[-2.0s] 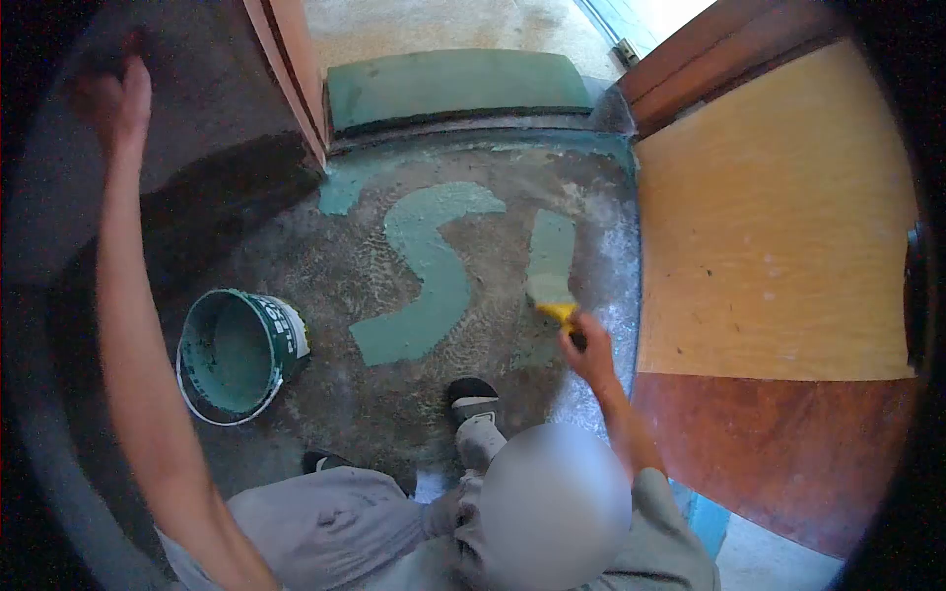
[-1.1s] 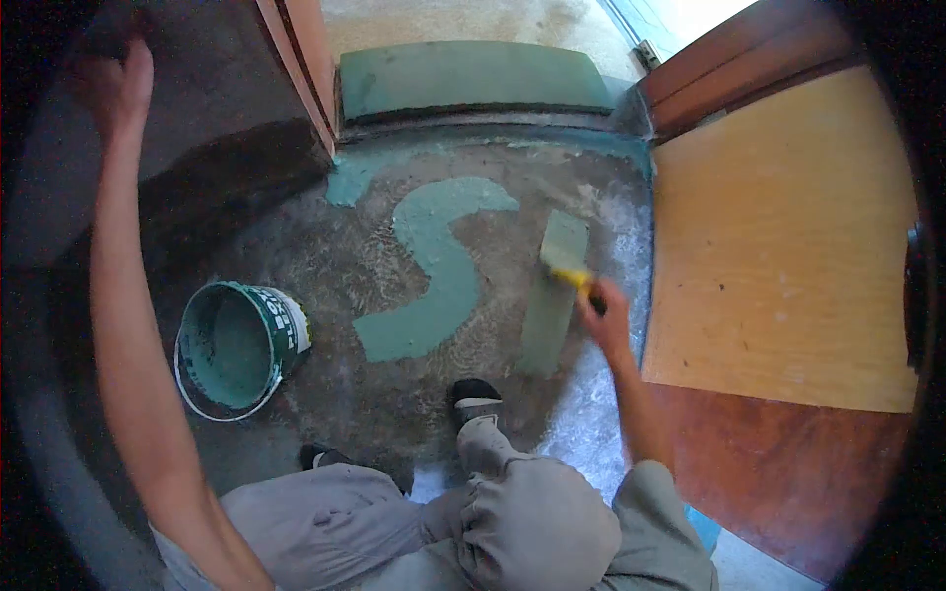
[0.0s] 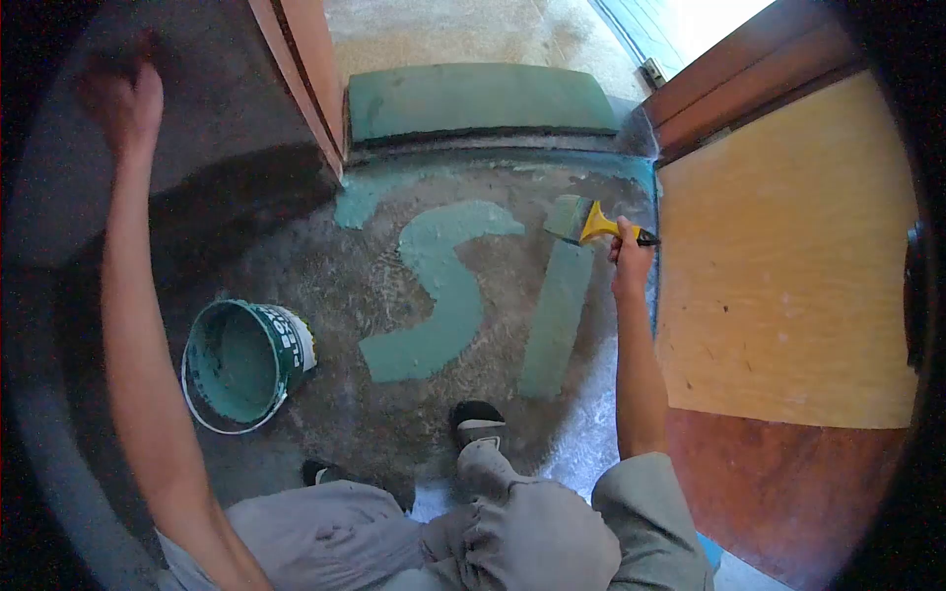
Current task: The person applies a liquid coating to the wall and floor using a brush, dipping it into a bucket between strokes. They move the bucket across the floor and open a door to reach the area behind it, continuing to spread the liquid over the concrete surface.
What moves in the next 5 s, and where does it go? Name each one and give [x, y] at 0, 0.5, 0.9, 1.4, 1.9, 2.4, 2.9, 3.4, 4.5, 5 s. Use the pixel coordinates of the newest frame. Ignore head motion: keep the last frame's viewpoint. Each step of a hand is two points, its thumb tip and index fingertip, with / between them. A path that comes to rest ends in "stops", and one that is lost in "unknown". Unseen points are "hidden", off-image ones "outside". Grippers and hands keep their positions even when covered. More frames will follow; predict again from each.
wide yellow-handled paintbrush: [596, 223] [584, 220] [588, 225] [643, 249] [609, 224] [625, 244] [589, 211] [659, 269] [379, 291] [456, 332]
left hand: [141, 44]/[101, 46] [151, 44]/[111, 54] [145, 45]/[108, 48] [135, 49]/[97, 54] [145, 47]/[120, 52] [149, 45]/[118, 58] [146, 39]/[99, 57] [149, 50]/[111, 52] [66, 337]/[69, 325] [111, 443]/[111, 436]
right hand: [619, 221]/[620, 226] [609, 214]/[611, 221] [607, 217]/[609, 222] [657, 240]/[666, 251] [623, 212]/[628, 220] [642, 232]/[643, 242] [609, 201]/[609, 209] [678, 261]/[675, 276] [407, 293]/[413, 283] [472, 342]/[476, 329]

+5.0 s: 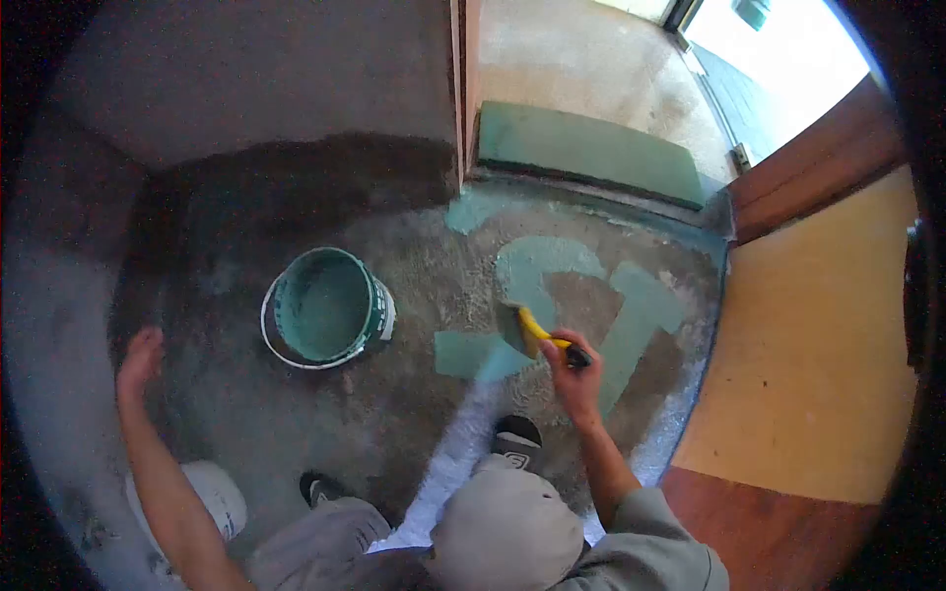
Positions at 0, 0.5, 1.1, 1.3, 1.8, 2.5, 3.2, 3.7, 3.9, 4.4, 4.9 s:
wide yellow-handled paintbrush: [534, 334] [613, 414] [602, 419] [598, 421] [590, 425] [508, 370] [662, 374] [503, 221] [570, 241] [676, 313] [472, 318]
left hand: [155, 336]/[156, 331] [206, 234]/[205, 224] [181, 224]/[181, 219] [182, 208]/[186, 202] [191, 241]/[200, 237] [188, 276]/[191, 263] [201, 251]/[202, 249] [204, 255]/[201, 249] [206, 255]/[201, 250] [204, 267]/[200, 262] [193, 266]/[192, 262]
right hand: [545, 345]/[551, 336] [608, 431]/[622, 422] [343, 393]/[351, 377] [300, 383]/[307, 367] [581, 431]/[591, 425] [503, 367]/[515, 368] [677, 359]/[682, 371] [511, 217]/[521, 222] [591, 228]/[590, 241] [675, 310]/[680, 319] [483, 323]/[490, 319]

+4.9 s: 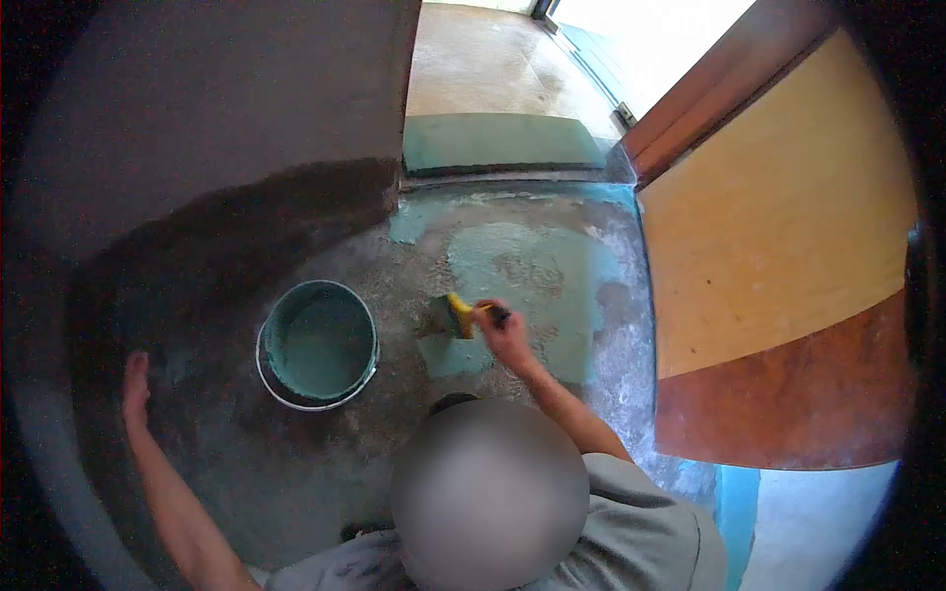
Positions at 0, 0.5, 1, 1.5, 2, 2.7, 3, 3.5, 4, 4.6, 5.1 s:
wide yellow-handled paintbrush: [461, 313] [611, 354] [460, 365] [382, 334] [302, 363] [327, 347] [375, 307] [376, 284] [268, 315] [244, 326] [240, 323]
green coating bucket with white handle: [319, 344] [319, 344] [319, 344] [319, 344] [319, 342] [349, 304] [348, 299] [235, 332] [155, 442] [165, 459] [165, 459]
left hand: [144, 356]/[140, 353] [143, 365]/[139, 360] [145, 370]/[146, 363] [205, 350]/[224, 350] [272, 367]/[277, 366] [270, 292]/[269, 272] [272, 258]/[260, 241] [168, 304]/[169, 299] [102, 431]/[98, 426] [179, 524]/[175, 519] [146, 562]/[132, 564]
right hand: [474, 314]/[477, 310] [616, 350]/[619, 354] [468, 368]/[475, 365] [422, 342]/[428, 328] [306, 363]/[322, 350] [341, 343]/[354, 329] [399, 296]/[413, 290] [410, 286]/[413, 284] [279, 308]/[292, 291] [254, 318]/[259, 312] [252, 312]/[255, 309]

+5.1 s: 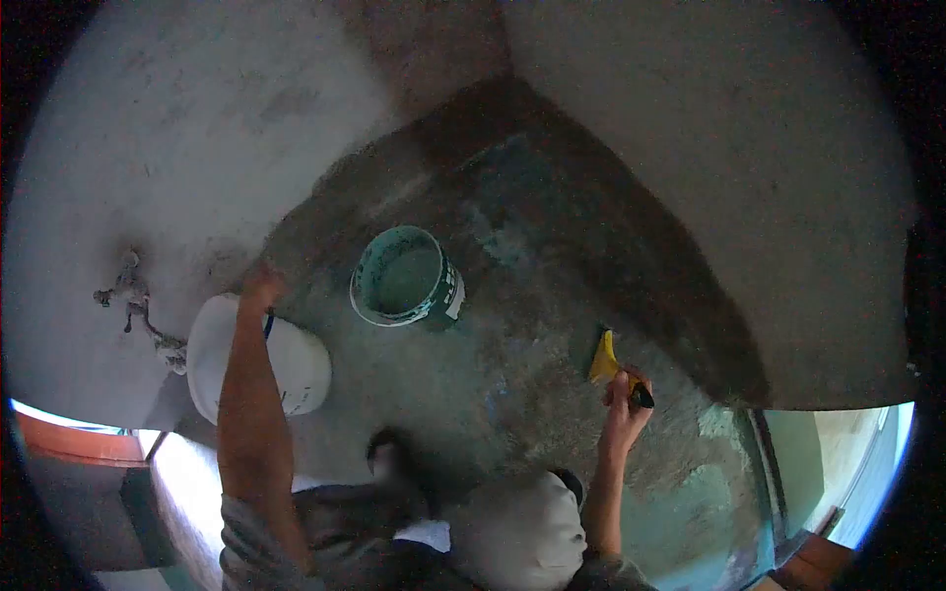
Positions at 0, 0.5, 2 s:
wide yellow-handled paintbrush: [606, 362] [609, 396] [556, 198]
left hand: [277, 273]/[263, 254] [268, 155]/[229, 165] [286, 87]/[245, 115]
right hand: [624, 376]/[623, 371] [632, 417]/[630, 410] [544, 205]/[564, 193]

